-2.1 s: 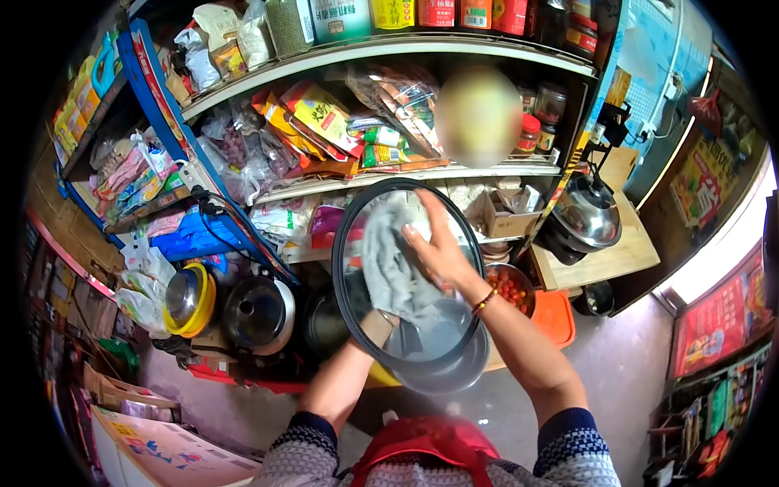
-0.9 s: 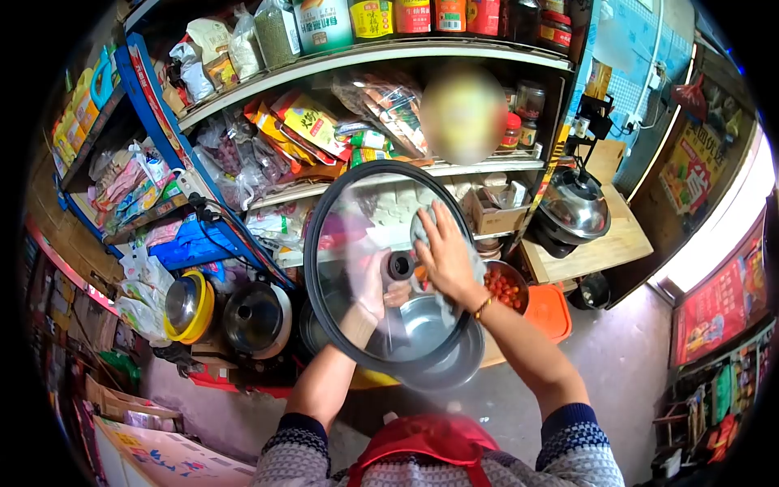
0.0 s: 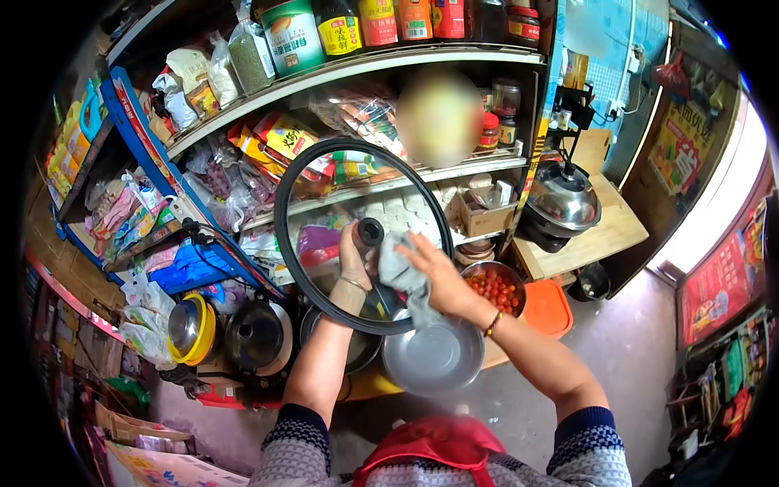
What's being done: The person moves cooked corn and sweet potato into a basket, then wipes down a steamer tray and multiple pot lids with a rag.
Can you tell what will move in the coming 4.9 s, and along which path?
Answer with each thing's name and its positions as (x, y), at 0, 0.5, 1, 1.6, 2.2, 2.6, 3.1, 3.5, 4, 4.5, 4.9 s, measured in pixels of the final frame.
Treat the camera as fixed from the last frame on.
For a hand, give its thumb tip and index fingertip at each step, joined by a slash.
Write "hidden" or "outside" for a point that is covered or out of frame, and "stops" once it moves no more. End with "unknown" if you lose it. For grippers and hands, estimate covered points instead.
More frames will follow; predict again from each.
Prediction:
glass pot lid with black rim: (366, 235) (409, 256) (413, 273) (391, 254) (355, 240) (375, 264) (396, 273) (400, 284) (382, 259) (396, 264) (411, 231)
gray rag: (405, 275) (410, 177) (385, 209) (430, 245) (435, 274) (400, 256) (393, 249) (376, 225) (438, 265) (401, 191) (425, 248)
left hand: (350, 219)/(370, 232) (400, 235)/(422, 264) (406, 250)/(425, 282) (372, 233)/(396, 248) (330, 233)/(355, 234) (366, 249)/(391, 244) (376, 250)/(406, 253) (392, 264)/(421, 288) (371, 237)/(395, 253) (376, 239)/(400, 250) (376, 223)/(376, 230)
right hand: (423, 281)/(398, 246) (422, 188)/(414, 150) (401, 183)/(388, 152) (441, 236)/(450, 229) (445, 278)/(448, 255) (397, 290)/(384, 257) (371, 303)/(355, 258) (385, 264)/(346, 251) (417, 306)/(413, 267) (396, 235)/(394, 191) (434, 276)/(432, 255)

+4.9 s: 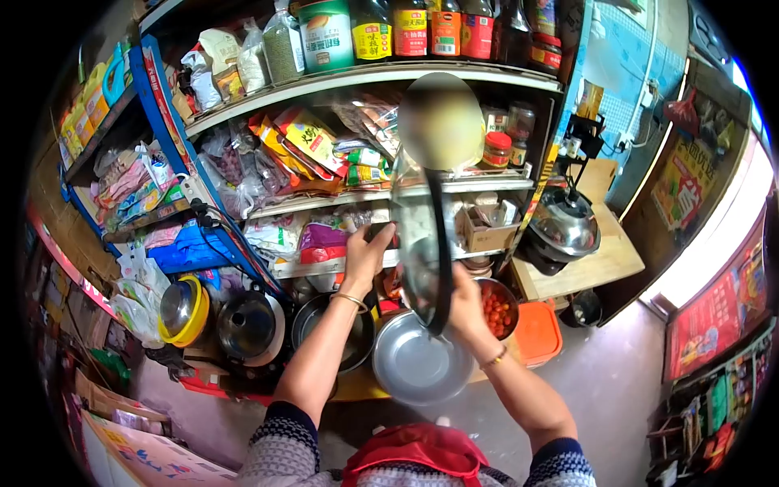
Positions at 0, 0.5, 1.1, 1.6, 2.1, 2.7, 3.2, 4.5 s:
glass pot lid with black rim: (421, 237) (423, 237) (448, 258) (587, 286) (638, 290) (631, 246) (614, 234) (609, 231)
gray rag: (432, 256) (461, 215) (478, 194) (615, 309) (650, 318) (645, 242) (619, 229) (626, 253)
left hand: (389, 226)/(387, 233) (430, 264)/(405, 241) (452, 280)/(433, 254) (590, 295)/(579, 276) (643, 291)/(634, 281) (637, 248)/(630, 242) (619, 236)/(612, 233) (618, 226)/(609, 224)
right hand: (438, 283)/(438, 263) (451, 247)/(436, 213) (497, 223)/(484, 194) (614, 332)/(616, 313) (652, 334)/(651, 317) (646, 249)/(646, 240) (622, 235)/(619, 227) (611, 252)/(611, 244)

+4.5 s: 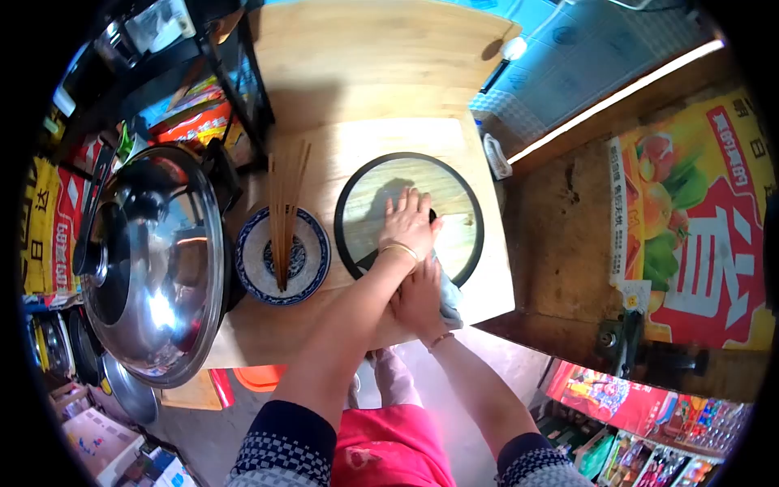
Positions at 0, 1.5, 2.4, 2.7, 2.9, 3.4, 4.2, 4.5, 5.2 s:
gray rag: (443, 296) (430, 177) (453, 215) (421, 175) (353, 187) (445, 181) (445, 241) (440, 195) (456, 247)
left hand: (444, 215)/(425, 195) (435, 215)/(416, 182) (408, 256)/(397, 225) (409, 251)/(397, 223) (408, 253)/(398, 224) (408, 252)/(400, 222) (409, 251)/(400, 224) (409, 254)/(399, 226) (414, 256)/(399, 221)
right hand: (395, 282)/(407, 256) (416, 167)/(407, 152) (473, 203)/(481, 179) (406, 184)/(403, 160) (367, 211)/(347, 188) (444, 196)/(435, 178) (453, 241)/(454, 230) (429, 202)/(429, 182) (430, 270)/(437, 247)

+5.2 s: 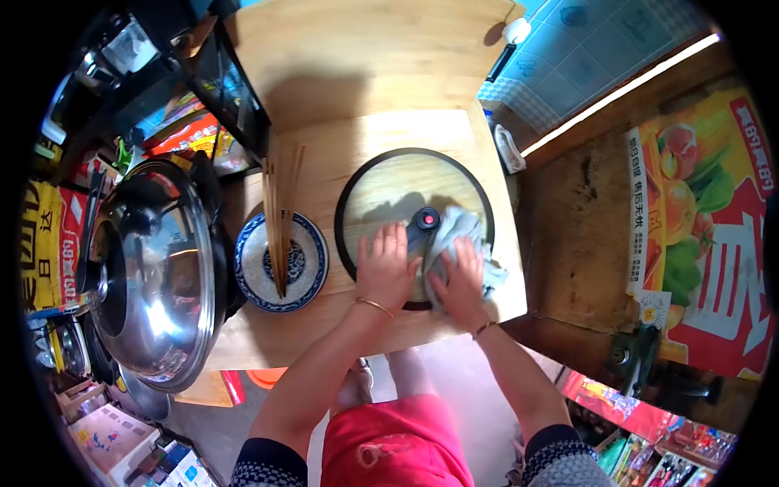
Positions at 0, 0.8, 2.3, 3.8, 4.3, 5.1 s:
glass pot lid with black rim: (415, 228) (414, 228) (366, 198) hidden hidden hidden
gray rag: (463, 250) (449, 273) hidden hidden hidden hidden
left hand: (416, 260)/(399, 224) (411, 259)/(400, 221) (309, 146)/(368, 180) unknown
right hand: (435, 273)/(443, 250) (410, 293)/(406, 275) unknown

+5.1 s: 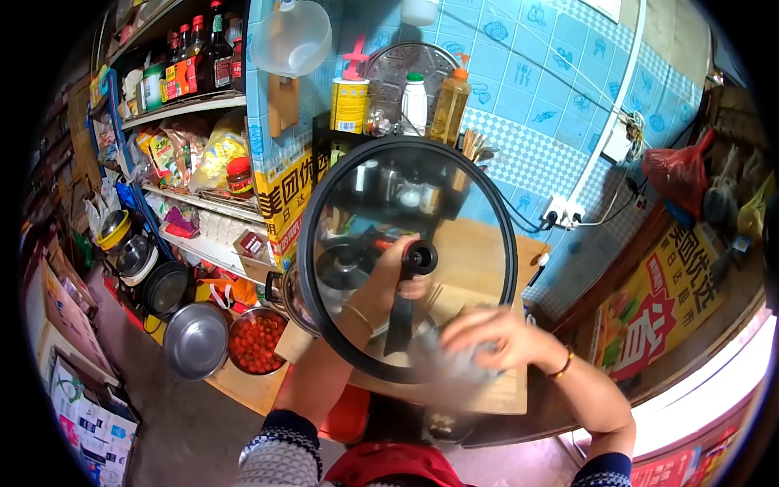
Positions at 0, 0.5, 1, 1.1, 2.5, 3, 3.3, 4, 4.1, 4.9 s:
glass pot lid with black rim: (409, 259) (403, 275) (400, 258) (397, 256) (432, 311) (485, 366) (465, 370) stops
gray rag: (450, 363) (392, 277) (374, 302) (355, 315) (504, 293) (536, 354) (529, 373) (315, 333) (265, 338) (153, 284)
left hand: (415, 235)/(421, 265) (413, 268)/(427, 259) (395, 233)/(414, 254) (392, 231)/(409, 260) (410, 301)/(410, 315) (490, 362)/(471, 359) (481, 370)/(470, 361) (276, 365)/(268, 362) (221, 373)/(215, 370) (111, 299)/(120, 301)
right hand: (477, 351)/(448, 343) (432, 311)/(405, 292) (407, 358)/(386, 314) (396, 380)/(369, 340) (517, 298)/(499, 278) (530, 359)/(534, 350) (525, 375)/(528, 368) (334, 322)/(322, 316) (273, 321)/(263, 317) (156, 273)/(154, 269)

